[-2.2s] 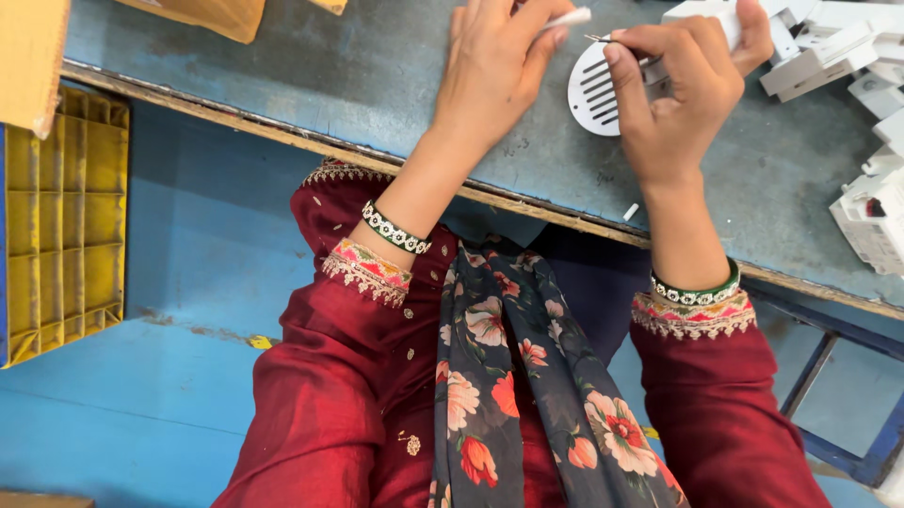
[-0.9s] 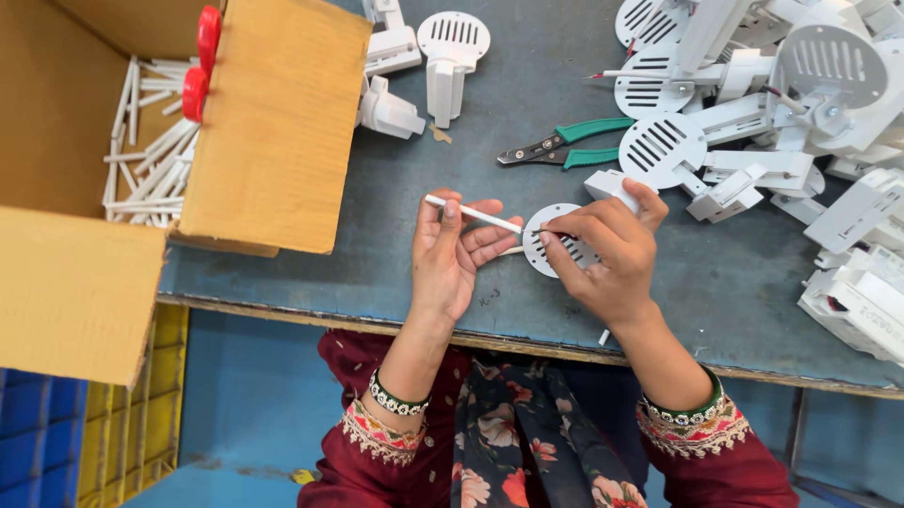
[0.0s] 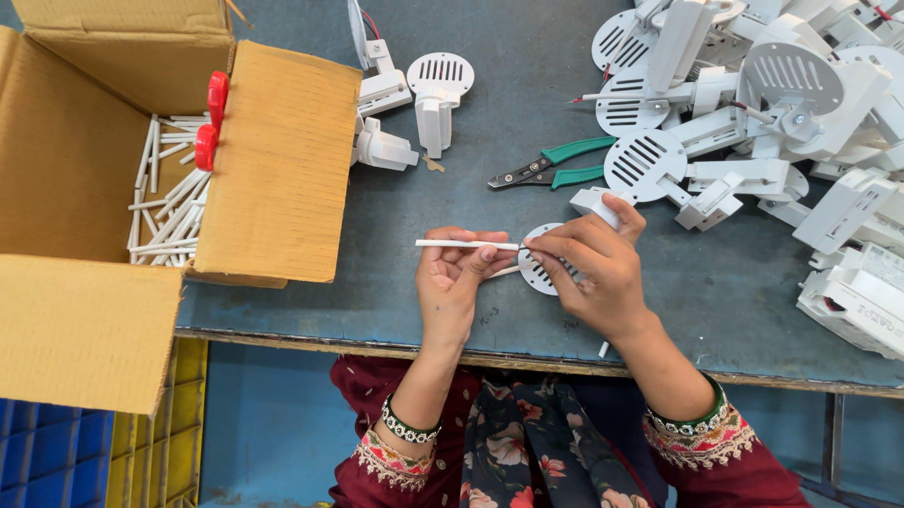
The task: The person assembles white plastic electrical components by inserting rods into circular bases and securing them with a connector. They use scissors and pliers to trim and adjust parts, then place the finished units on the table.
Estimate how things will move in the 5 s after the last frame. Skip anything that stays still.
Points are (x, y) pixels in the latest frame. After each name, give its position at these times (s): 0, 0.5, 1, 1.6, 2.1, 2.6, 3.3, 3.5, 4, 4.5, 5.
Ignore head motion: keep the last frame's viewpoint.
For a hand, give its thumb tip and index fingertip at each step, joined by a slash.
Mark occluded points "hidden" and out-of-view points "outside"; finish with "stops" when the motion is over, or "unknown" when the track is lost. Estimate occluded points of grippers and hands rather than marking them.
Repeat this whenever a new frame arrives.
white fixture with round slotted base: (573, 240) (572, 242) (575, 263) (570, 243) (585, 229) (593, 222) (582, 221) (584, 221) (580, 222) (579, 210) (579, 214)
thin white rod: (466, 244) (472, 250) (483, 249) (514, 286) (516, 251) (520, 208) (536, 259) (555, 234) (557, 225) (552, 222) (547, 219)
left hand: (487, 249)/(471, 234) (493, 246)/(477, 243) (506, 248)/(498, 238) (544, 279)/(543, 267) (562, 248)/(556, 239) (563, 219)/(556, 211) (551, 242)/(559, 239) (548, 239)/(544, 227) (553, 219)/(551, 213) unknown
right hand: (534, 253)/(534, 248) (533, 256)/(543, 249) (548, 277)/(554, 239) (561, 266)/(575, 232) (570, 249)/(597, 220) (582, 230)/(613, 219) (577, 236)/(595, 217) (580, 232)/(597, 216) (578, 232)/(594, 217) (573, 227)/(599, 200) (569, 230)/(593, 210)

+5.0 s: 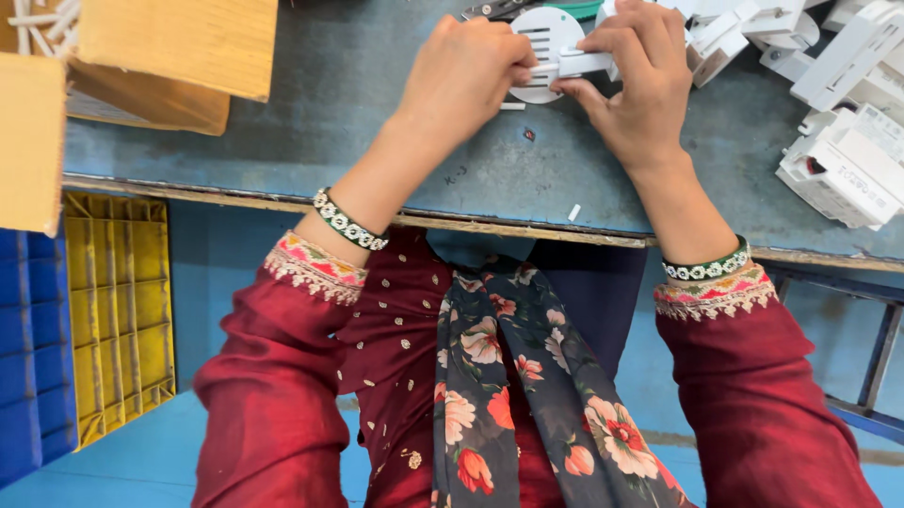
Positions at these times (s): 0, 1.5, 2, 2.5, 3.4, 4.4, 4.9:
left hand: (526, 70)/(522, 67) (525, 73)/(528, 63) (554, 58)/(557, 76) unknown

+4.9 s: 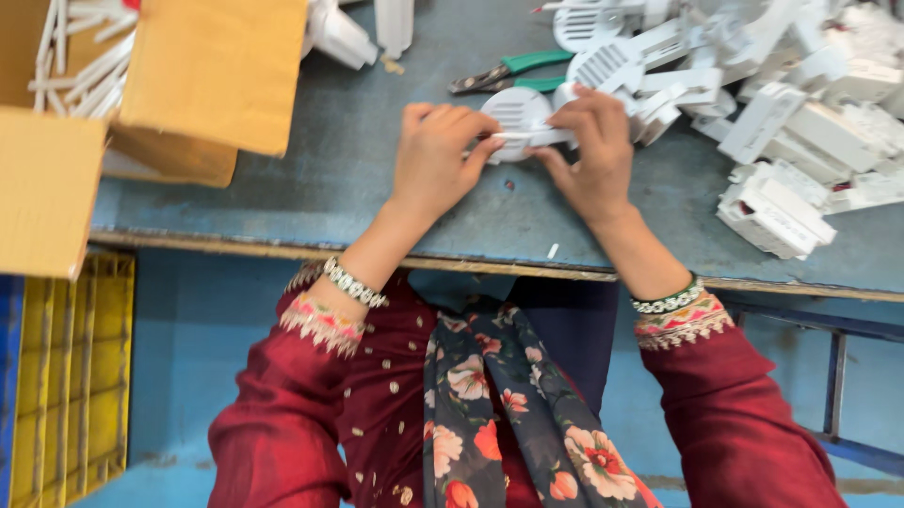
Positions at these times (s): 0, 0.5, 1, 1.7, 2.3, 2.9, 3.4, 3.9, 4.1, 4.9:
white fixture with round slotted base: (541, 124) (654, 28) outside hidden hidden hidden hidden hidden hidden hidden
white fixture with round slotted base: (394, 23) (394, 23) (394, 23) (394, 23) (429, 70) (489, 131) (528, 125) (550, 112) (542, 123) (544, 156)
thin white rod: (446, 162) (476, 173) (446, 144) (435, 122) (373, 113) (395, 131) (514, 104) (499, 79) (487, 82) (469, 88)
left hand: (501, 145)/(490, 132) (474, 175)/(476, 160) (438, 140)/(439, 135) (427, 130)/(433, 112) (379, 110)/(379, 98) (420, 122)/(426, 125) (532, 108)/(523, 93) (538, 88)/(524, 81) (534, 90)/(520, 78) (522, 90)/(507, 89)
right hand: (530, 150)/(555, 123) (633, 64)/(694, 43) outside (438, 21)/outside (458, 142)/(457, 95) (520, 169)/(527, 152) (539, 139)/(576, 70) (533, 109)/(544, 84) (527, 96)/(531, 88) (526, 113)/(521, 111)

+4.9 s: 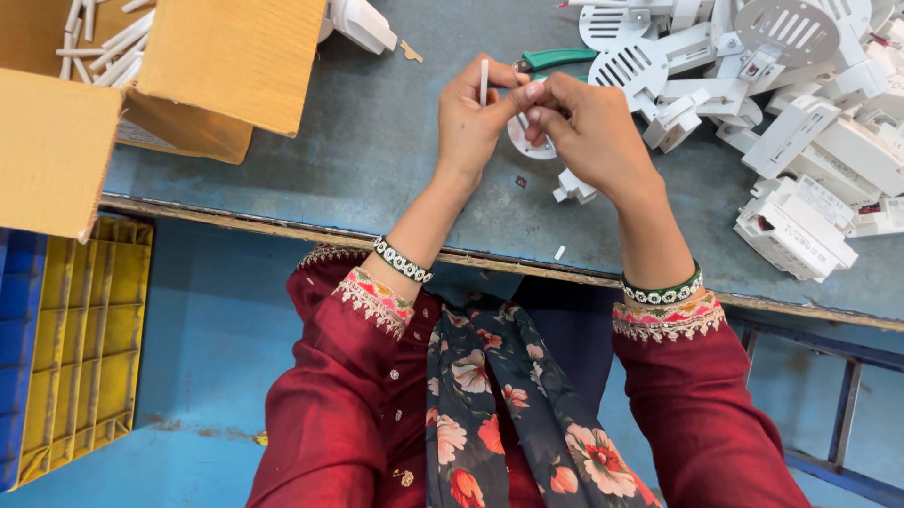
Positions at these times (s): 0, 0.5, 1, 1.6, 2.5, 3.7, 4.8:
white fixture with round slotted base: (554, 155) (558, 179) (539, 180) (543, 174) (518, 178) (525, 178) (527, 180)
thin white rod: (484, 83) (454, 126) (473, 136) (488, 128) (424, 107) (448, 116) (474, 114)
left hand: (535, 88)/(521, 86) (497, 130)/(491, 123) (499, 125)/(496, 119) (497, 124)/(492, 114) (407, 89)/(419, 79) (438, 107)/(444, 94) (506, 135)/(511, 133)
right hand: (537, 111)/(533, 109) (516, 146)/(515, 148) (513, 136)/(516, 128) (521, 127)/(524, 125) (494, 144)/(494, 132) (502, 141)/(502, 130) (545, 200)/(565, 161)

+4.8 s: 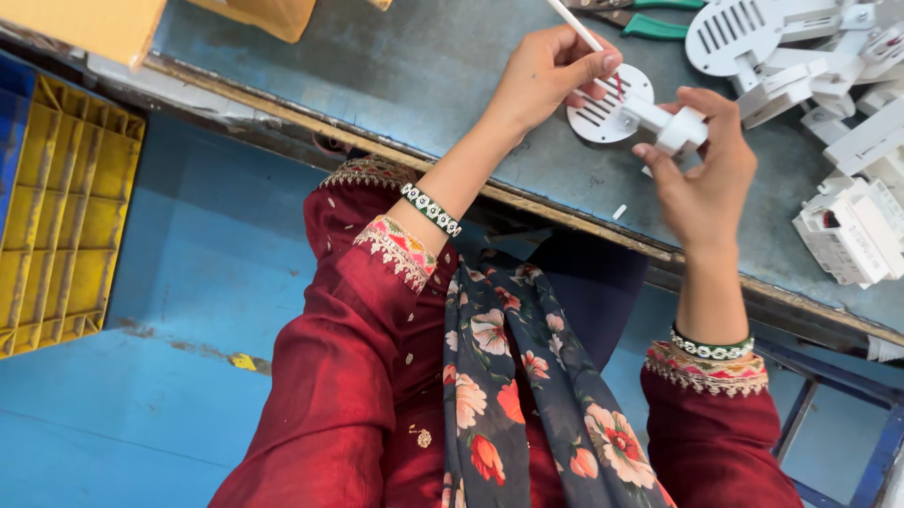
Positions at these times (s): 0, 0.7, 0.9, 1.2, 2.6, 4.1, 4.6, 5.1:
white fixture with round slotted base: (640, 113) (677, 92) (687, 92) (696, 88) (666, 109) (649, 106) (650, 97) (647, 99)
thin white rod: (576, 25) (600, 26) (628, 28) (625, 46) (640, 85) (600, 85) (605, 75) (601, 75)
left hand: (610, 59)/(610, 59) (639, 58)/(641, 58) (671, 69)/(646, 83) (676, 71)/(657, 92) (628, 77)/(626, 68) (502, 153)/(500, 135) (503, 145)/(498, 126) (545, 184)/(538, 165)
right hand: (638, 146)/(680, 101) (659, 127)/(721, 104) (663, 126)/(723, 111) (673, 122)/(735, 115) (672, 127)/(713, 91) (660, 123)/(696, 84) (659, 110)/(692, 76) (655, 114)/(688, 78)

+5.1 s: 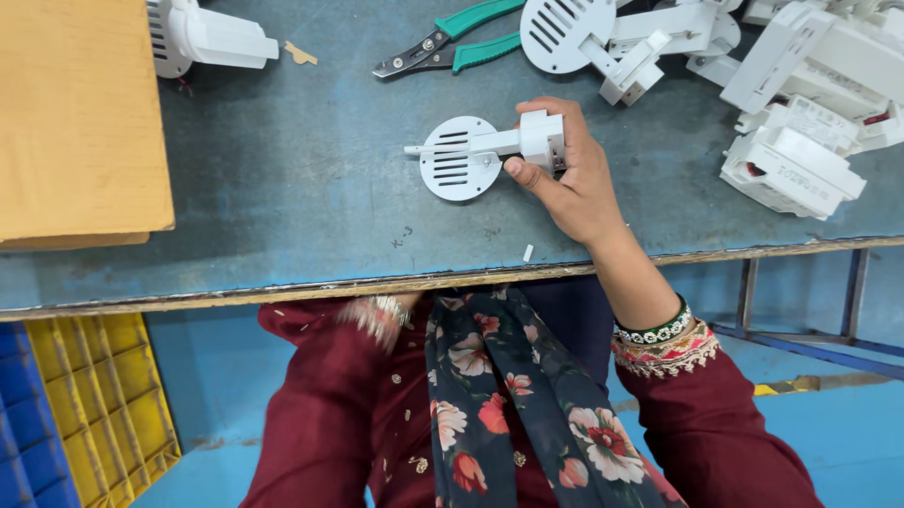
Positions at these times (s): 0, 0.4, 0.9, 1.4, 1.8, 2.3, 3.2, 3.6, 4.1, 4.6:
white fixture with round slotted base: (493, 150) (493, 159) (490, 170) (492, 173) (494, 177) (499, 183) outside outside hidden hidden
thin white rod: (436, 148) (436, 160) (447, 180) (441, 182) (451, 187) (450, 186) hidden hidden hidden hidden
left hand: (466, 224)/(456, 204) (443, 276)/(454, 231) (430, 184)/(431, 177) (443, 196)/(435, 173) (441, 185)/(441, 180) (399, 199)/(389, 168) (393, 196)/(379, 162) (405, 198)/(392, 169) (399, 190)/(388, 173) (401, 185)/(395, 175)
right hand: (506, 164)/(526, 111) (505, 175)/(524, 123) (501, 188)/(518, 136) (506, 192)/(520, 142) (507, 194)/(521, 144) (514, 200)/(528, 150) outside outside outside outside

